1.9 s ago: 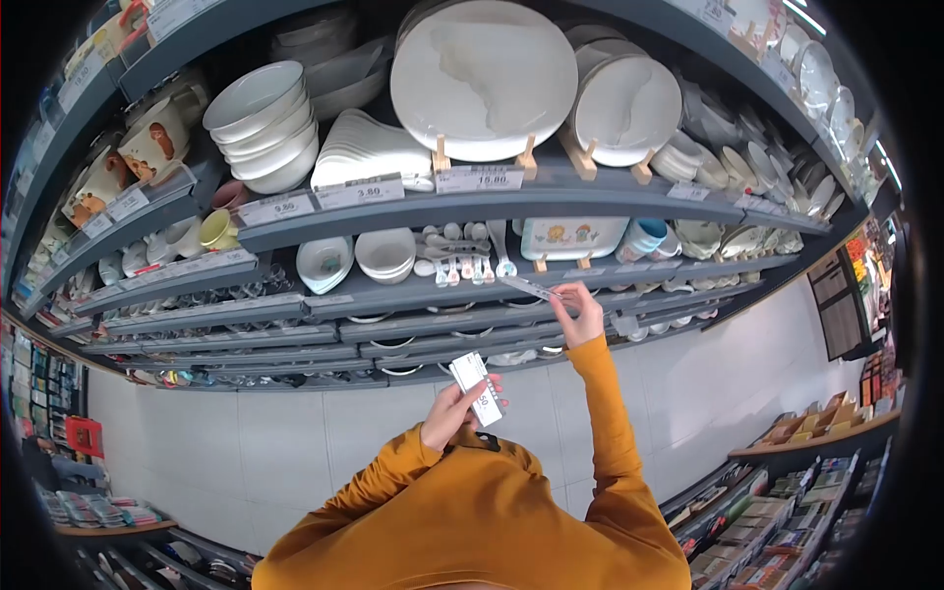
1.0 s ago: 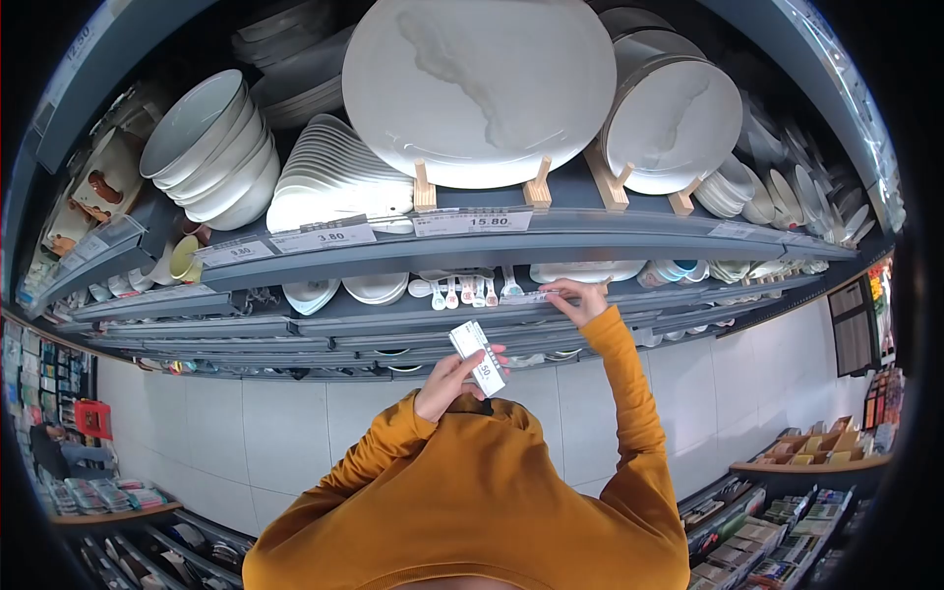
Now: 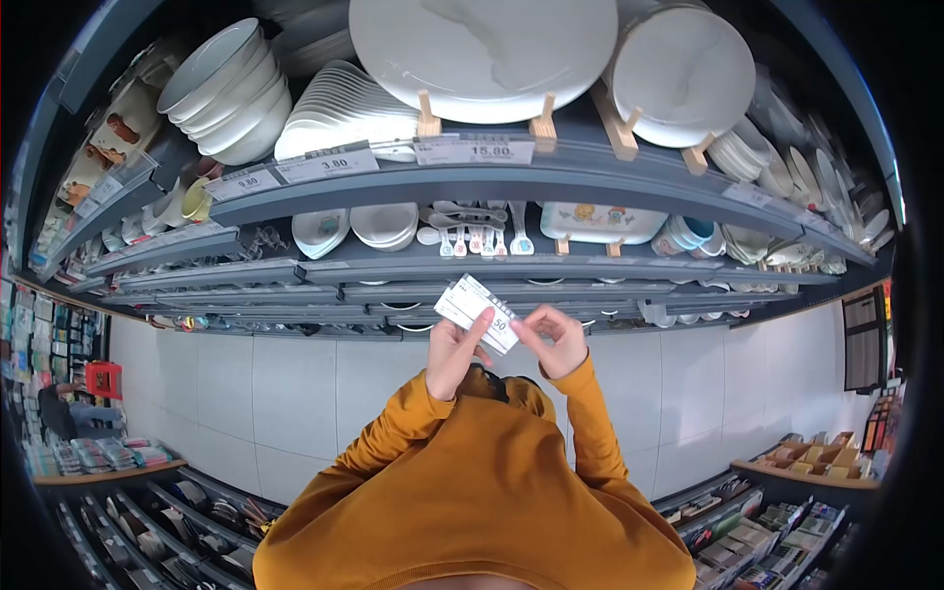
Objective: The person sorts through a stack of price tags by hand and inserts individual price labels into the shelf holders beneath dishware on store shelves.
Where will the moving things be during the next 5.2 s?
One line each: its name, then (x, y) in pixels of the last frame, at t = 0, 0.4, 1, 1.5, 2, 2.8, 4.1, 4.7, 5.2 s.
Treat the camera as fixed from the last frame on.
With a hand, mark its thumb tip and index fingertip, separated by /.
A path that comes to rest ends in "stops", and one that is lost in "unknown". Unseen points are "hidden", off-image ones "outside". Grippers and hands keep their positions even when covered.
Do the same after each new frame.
stack of white price tags: (478, 313) (523, 398) (562, 523) (566, 523) (602, 468) (694, 366) (728, 374) stops
6.50 price tag: (484, 307) (525, 376) (566, 483) (571, 489) (609, 432) (783, 281) (769, 263) (789, 197) (783, 205)
left hand: (487, 313)/(493, 313) (537, 405)/(542, 391) (578, 522)/(581, 511) (581, 515)/(584, 503) (621, 451)/(621, 450) (701, 350)/(704, 362) (737, 371)/(733, 359) stops
right hand: (517, 328)/(522, 332) (568, 386)/(568, 392) (609, 500)/(609, 494) (601, 512)/(603, 513) (641, 451)/(644, 430) (812, 299)/(809, 276) (805, 269)/(799, 261) (820, 217)/(814, 209) (816, 218)/(808, 209)

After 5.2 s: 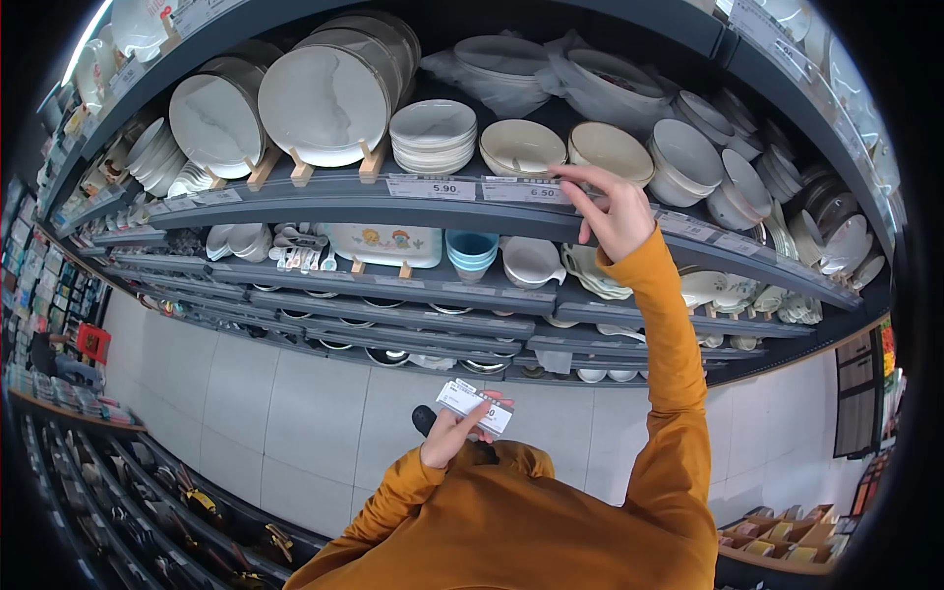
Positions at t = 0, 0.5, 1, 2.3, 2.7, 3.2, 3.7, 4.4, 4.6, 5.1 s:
stack of white price tags: (475, 407) (460, 390) (495, 407) (389, 462) (301, 455) (345, 458) (610, 466) (664, 455) (670, 454) (683, 461)
4.50 price tag: hidden (468, 388) (504, 392) (419, 444) (324, 441) (376, 447) (709, 373) (772, 238) (773, 249) (768, 257)
left hand: (486, 404)/(499, 399) (476, 387)/(484, 392) (519, 411)/(523, 406) (404, 465)/(414, 463) (310, 456)/(320, 456) (357, 462)/(365, 463) (624, 467)/(627, 462) (677, 453)/(678, 450) (682, 451)/(683, 449) (695, 462)/(693, 453)
right hand: (570, 189)/(560, 183) (566, 323)/(564, 323) (544, 409)/(550, 419) (446, 467)/(450, 464) (331, 462)/(336, 441) (387, 469)/(390, 453) (738, 397)/(737, 389) (800, 258)/(794, 251) (802, 264)/(795, 254) (813, 285)/(812, 269)

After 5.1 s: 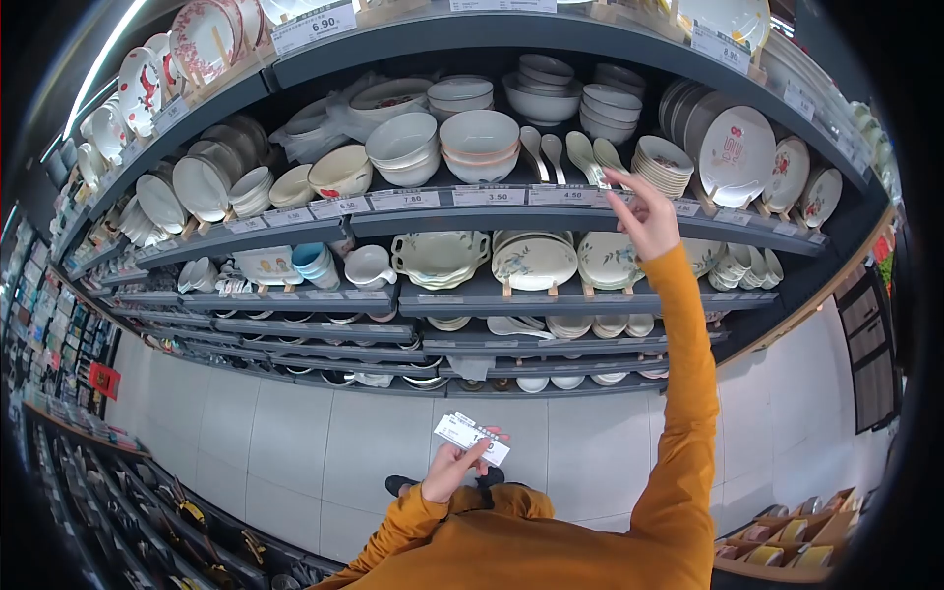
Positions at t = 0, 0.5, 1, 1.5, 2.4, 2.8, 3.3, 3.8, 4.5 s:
stack of white price tags: (472, 438) (470, 425) (463, 414) (465, 423) (425, 436) (330, 454) (209, 489) (199, 453) (193, 373)
14.50 price tag: hidden (478, 422) (477, 411) (476, 417) (444, 428) (358, 437) (228, 478) (185, 320) (200, 228)
3.00 price tag: hidden hidden hidden hidden hidden hidden hidden (201, 452) (194, 372)
left hand: (487, 441)/(498, 434) (488, 429)/(494, 434) (489, 417)/(495, 417) (491, 424)/(495, 417) (444, 433)/(450, 435) (344, 449)/(351, 447) (213, 483)/(220, 484) (202, 451)/(208, 444) (195, 368)/(203, 364)
right hand: (609, 201)/(605, 182) (507, 429)/(503, 424) (515, 426)/(516, 425) (506, 430)/(510, 432) (462, 431)/(470, 427) (364, 444)/(369, 438) (222, 474)/(224, 467) (179, 323)/(181, 315) (196, 226)/(197, 219)

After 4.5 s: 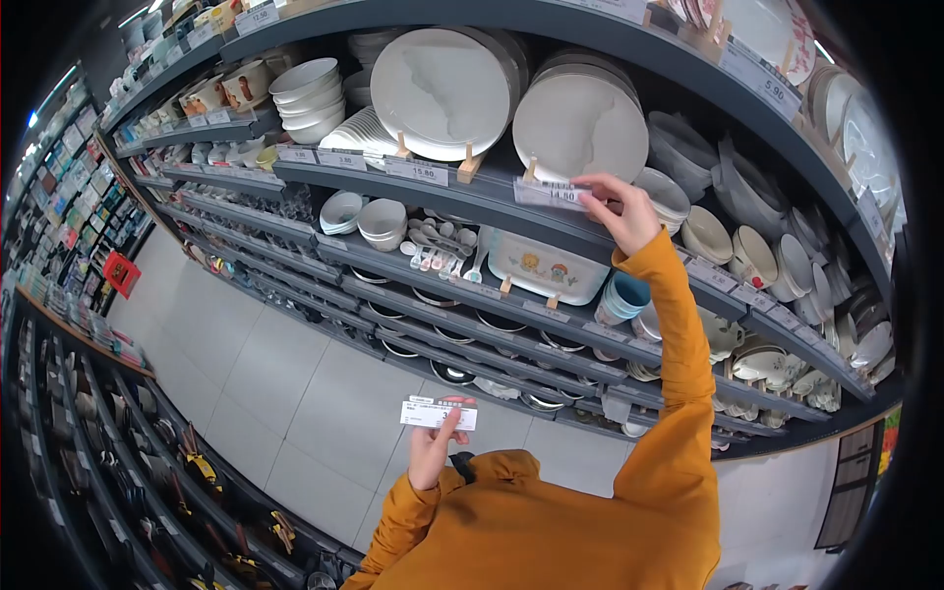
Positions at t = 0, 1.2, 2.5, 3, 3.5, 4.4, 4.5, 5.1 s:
stack of white price tags: (438, 414) (380, 412) (238, 460) (238, 462) (232, 457) (242, 445) (243, 441) (245, 423)
3.00 price tag: (443, 413) (392, 408) (249, 423) (244, 428) (250, 431) (270, 423) (271, 418) (278, 395)
10.80 price tag: hidden hidden (240, 459) (239, 461) (234, 457) (244, 445) (244, 441) (246, 422)
left hand: (455, 412)/(460, 402) (399, 418)/(407, 424) (244, 470)/(257, 472) (243, 472)/(256, 473) (238, 467)/(252, 467) (247, 454)/(261, 456) (247, 447)/(261, 452) (249, 426)/(264, 433)
right hand: (587, 200)/(582, 186) (412, 426)/(425, 422) (248, 452)/(254, 446) (243, 459)/(249, 453) (250, 459)/(253, 453) (269, 451)/(274, 445) (270, 444)/(275, 439) (276, 422)/(283, 416)

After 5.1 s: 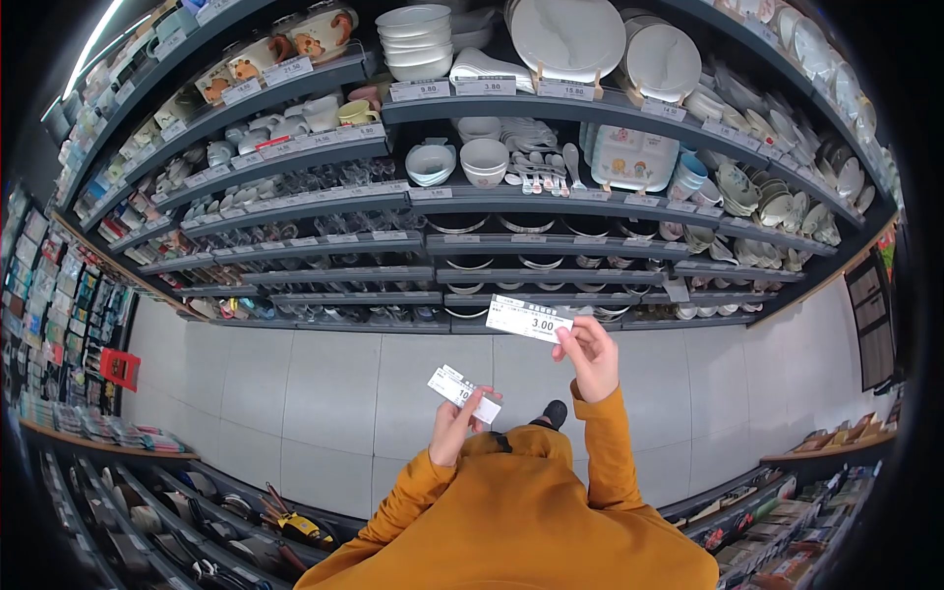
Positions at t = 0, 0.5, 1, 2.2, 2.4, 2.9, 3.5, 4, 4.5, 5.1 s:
stack of white price tags: (463, 394) (485, 368) (530, 311) (540, 272) (537, 274) (484, 271) (339, 370) (334, 400) (327, 418) (318, 417)
3.00 price tag: (529, 319) (555, 290) (547, 178) (534, 185) stops
10.80 price tag: (465, 392) (488, 366) (531, 309) (540, 270) (537, 272) (494, 268) (370, 334) (311, 322) (280, 339) (265, 331)
left hand: (478, 391)/(492, 392) (502, 365)/(511, 359) (548, 308)/(552, 303) (554, 269)/(560, 268) (549, 270)/(557, 270) (504, 268)/(512, 281) (346, 370)/(362, 370) (338, 405)/(357, 407) (330, 421)/(348, 421) (323, 422)/(332, 432)
right hand: (562, 335)/(561, 327) (586, 300)/(583, 298) (569, 178)/(571, 177) (557, 179)/(554, 177) (557, 183)/(552, 179) (518, 289)/(522, 287) (388, 348)/(393, 351) (337, 326)/(336, 335) (301, 352)/(304, 337) (284, 349)/(288, 327)

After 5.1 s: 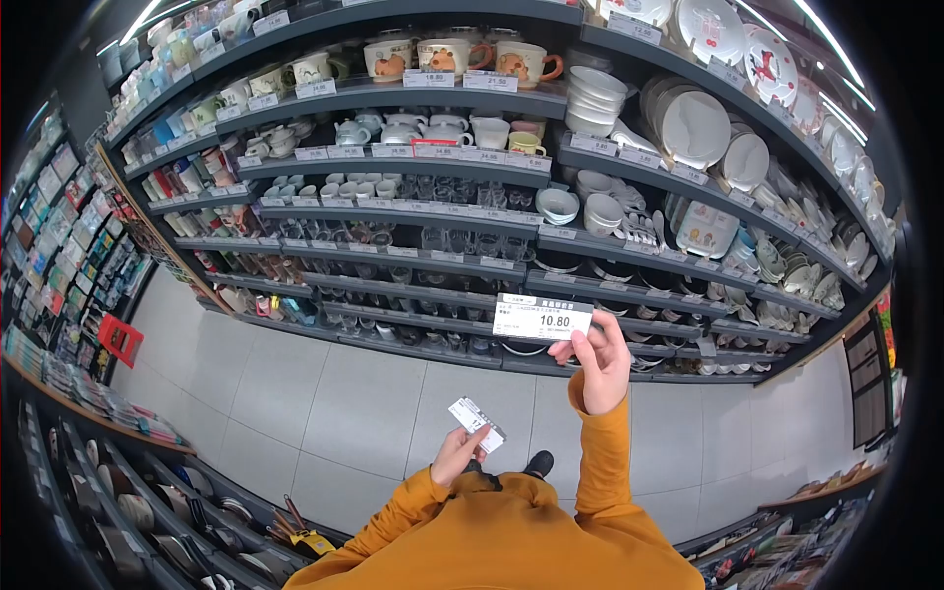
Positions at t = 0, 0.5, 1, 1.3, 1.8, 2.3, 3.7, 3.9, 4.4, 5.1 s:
stack of white price tags: (476, 423) (514, 423) (592, 441) (603, 437) (605, 423) (588, 376) (585, 288) (587, 295) (587, 301) (584, 308)
10.80 price tag: (543, 317) (605, 328) (674, 357) (685, 358) (676, 347) (650, 306) (607, 225) (603, 227) (608, 220) (604, 234)
left hand: (486, 428)/(489, 439) (525, 428)/(525, 440) (603, 447)/(598, 458) (613, 441)/(609, 454) (614, 427)/(614, 438) (597, 379)/(597, 391) (599, 292)/(593, 289) (600, 297)/(594, 295) (601, 303)/(593, 301) (597, 310)/(592, 307)
right hand: (577, 334)/(576, 315) (637, 344)/(637, 324) (699, 371)/(701, 350) (707, 371)/(708, 352) (699, 355)/(695, 363) (672, 309)/(669, 318) (622, 230)/(621, 226) (618, 229)/(617, 226) (624, 222)/(622, 217) (620, 233)/(619, 230)

